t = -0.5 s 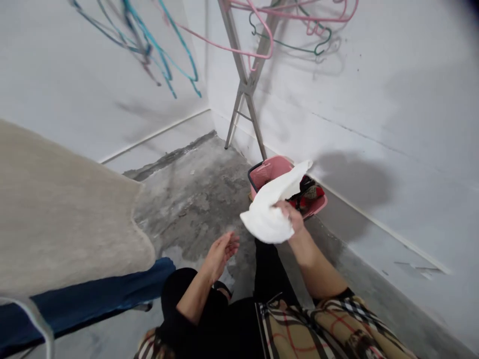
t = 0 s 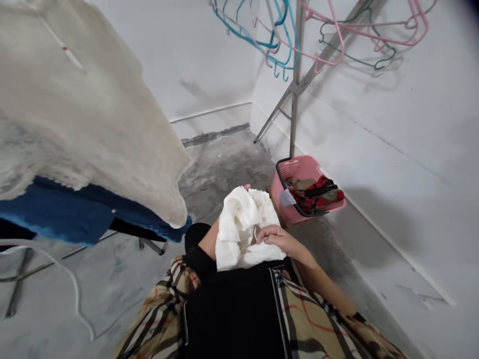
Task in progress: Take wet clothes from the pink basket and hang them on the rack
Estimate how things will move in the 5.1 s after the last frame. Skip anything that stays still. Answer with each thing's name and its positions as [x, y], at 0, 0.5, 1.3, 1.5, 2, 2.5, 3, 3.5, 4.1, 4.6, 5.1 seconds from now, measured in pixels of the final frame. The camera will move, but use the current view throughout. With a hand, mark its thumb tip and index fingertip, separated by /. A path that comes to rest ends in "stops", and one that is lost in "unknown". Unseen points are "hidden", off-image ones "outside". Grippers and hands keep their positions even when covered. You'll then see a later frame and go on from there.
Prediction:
small white top: [245, 229] [241, 223] [250, 204] [244, 202] [230, 199] [225, 196] [218, 195] [217, 211] [241, 204] [240, 209] [228, 209]
right hand: [262, 241]/[259, 244] [241, 223]/[241, 213] [267, 172]/[264, 169] [277, 169]/[275, 171] [268, 173]/[271, 171] [266, 181]/[274, 174] [260, 184]/[258, 180] [228, 216]/[230, 205] [274, 181]/[273, 180] [281, 184]/[273, 170] [271, 206]/[260, 195]

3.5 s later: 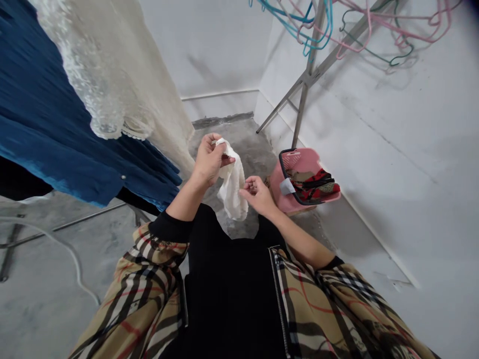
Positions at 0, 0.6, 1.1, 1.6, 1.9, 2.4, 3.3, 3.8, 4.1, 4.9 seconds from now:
small white top: [232, 182] [256, 176] [256, 179] [245, 179] [248, 181] [251, 183] [256, 193] [249, 191] [243, 185] [236, 199]
left hand: [229, 142]/[222, 138] [221, 150]/[216, 136] [215, 140]/[210, 152] [207, 138]/[201, 148] [209, 141]/[203, 150] [220, 153]/[211, 158] [231, 162]/[221, 157] [215, 156]/[205, 141] [208, 156]/[207, 139] [239, 171]/[236, 165]
right hand: [240, 188]/[242, 180] [289, 157]/[287, 157] [298, 157]/[289, 147] [285, 180]/[276, 168] [283, 177]/[278, 173] [298, 160]/[293, 160] [286, 175]/[280, 176] [281, 176]/[281, 173] [277, 182]/[279, 181] [252, 200]/[249, 182]

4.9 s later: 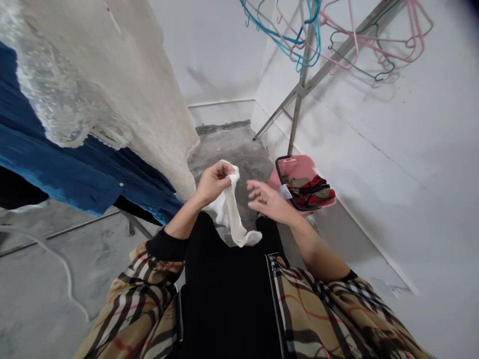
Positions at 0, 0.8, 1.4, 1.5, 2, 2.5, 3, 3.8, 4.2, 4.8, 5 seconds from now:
small white top: [232, 207] [256, 210] [254, 203] [254, 206] [256, 198] [241, 184] [208, 199] [206, 208] [214, 184] [229, 204] [232, 208]
white wire hanger: hidden hidden hidden hidden hidden hidden outside [262, 34] [282, 201] [265, 203] [261, 196]
left hand: [235, 179]/[232, 174] [239, 203]/[240, 201] [240, 201]/[239, 195] [239, 200]/[239, 198] [223, 182]/[222, 178] [214, 158]/[217, 165] [216, 165]/[218, 172] [210, 164]/[213, 163] [214, 158]/[214, 154] [238, 181]/[243, 175] [234, 179]/[243, 174]
right hand: [248, 208]/[244, 190] [258, 184]/[254, 185] [268, 185]/[262, 185] [269, 184]/[263, 184] [287, 174]/[282, 172] [273, 177]/[272, 181] [292, 26]/[287, 19] [286, 85]/[276, 91] [295, 190]/[288, 194] [265, 194]/[259, 205] [265, 188]/[259, 200]

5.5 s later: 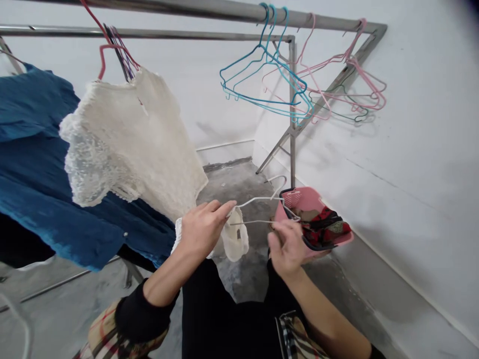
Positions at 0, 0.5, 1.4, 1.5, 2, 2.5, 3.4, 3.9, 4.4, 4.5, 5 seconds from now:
small white top: [234, 237] [226, 239] [233, 231] [232, 232] [242, 232] [255, 224] [221, 122] [233, 166] stops
white wire hanger: [262, 204] [251, 196] [234, 188] [234, 190] [234, 197] [231, 178] [186, 37] hidden hidden hidden hidden
red and black patterned garment: [326, 226] [326, 226] [326, 226] [326, 226] [326, 226] [326, 226] [326, 226] [326, 226] [326, 226] [326, 226] [339, 187]
left hand: [226, 212]/[234, 204] [215, 205]/[215, 198] [194, 208]/[195, 202] [193, 209]/[195, 202] [201, 213]/[202, 207] [196, 208]/[190, 195] [211, 233]/[210, 223] [244, 235]/[243, 228] [261, 229]/[258, 226] stops
right hand: [266, 232]/[268, 221] [251, 253]/[251, 251] [288, 225]/[288, 228] [288, 224]/[289, 227] [293, 234]/[289, 219] [308, 202]/[300, 204] [229, 68]/[231, 81] [266, 212]/[267, 202] [319, 228]/[319, 224] [325, 224]/[323, 221] [342, 207]/[339, 211]

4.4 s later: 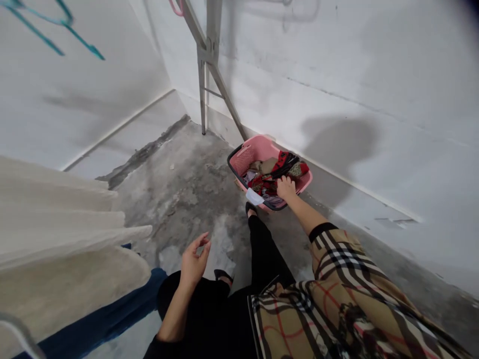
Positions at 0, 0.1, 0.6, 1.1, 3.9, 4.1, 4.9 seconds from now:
red and black patterned garment: [278, 173] [278, 173] [277, 176] [298, 142] outside [176, 345] [173, 284]
left hand: [209, 243]/[207, 234] [209, 237]/[207, 230] [209, 237]/[208, 231] [214, 253]/[211, 236] unknown
right hand: [278, 186]/[278, 180] [283, 179]/[281, 174] [295, 154]/[293, 159] [374, 70]/[336, 80] outside outside [125, 338]/[103, 313]

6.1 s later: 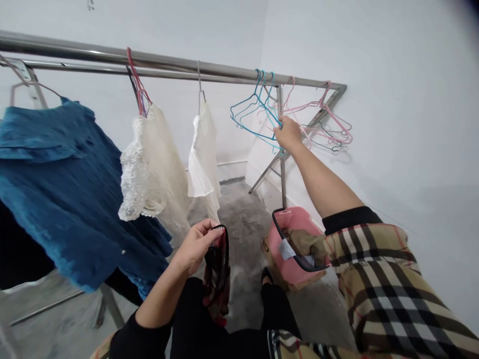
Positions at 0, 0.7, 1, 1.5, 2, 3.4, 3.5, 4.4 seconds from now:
red and black patterned garment: [217, 274] [216, 262] [214, 249] [229, 255] [236, 267] [239, 249] [239, 249] [245, 261]
blue hanger with brown tip: [256, 108] [264, 153] [284, 230] [267, 238] [268, 231] [239, 220] [239, 220] [247, 229]
left hand: [227, 229]/[219, 235] [216, 218]/[208, 225] [216, 209]/[210, 210] [236, 222]/[236, 217] [235, 226]/[236, 218] [210, 225]/[211, 217] [210, 225]/[211, 218] [220, 231]/[222, 224]
right hand: [274, 129]/[277, 121] [307, 187]/[296, 186] [338, 259]/[327, 258] [305, 262]/[294, 261] [305, 246]/[306, 235] [283, 233]/[280, 223] [281, 230]/[281, 218] [275, 233]/[266, 228]

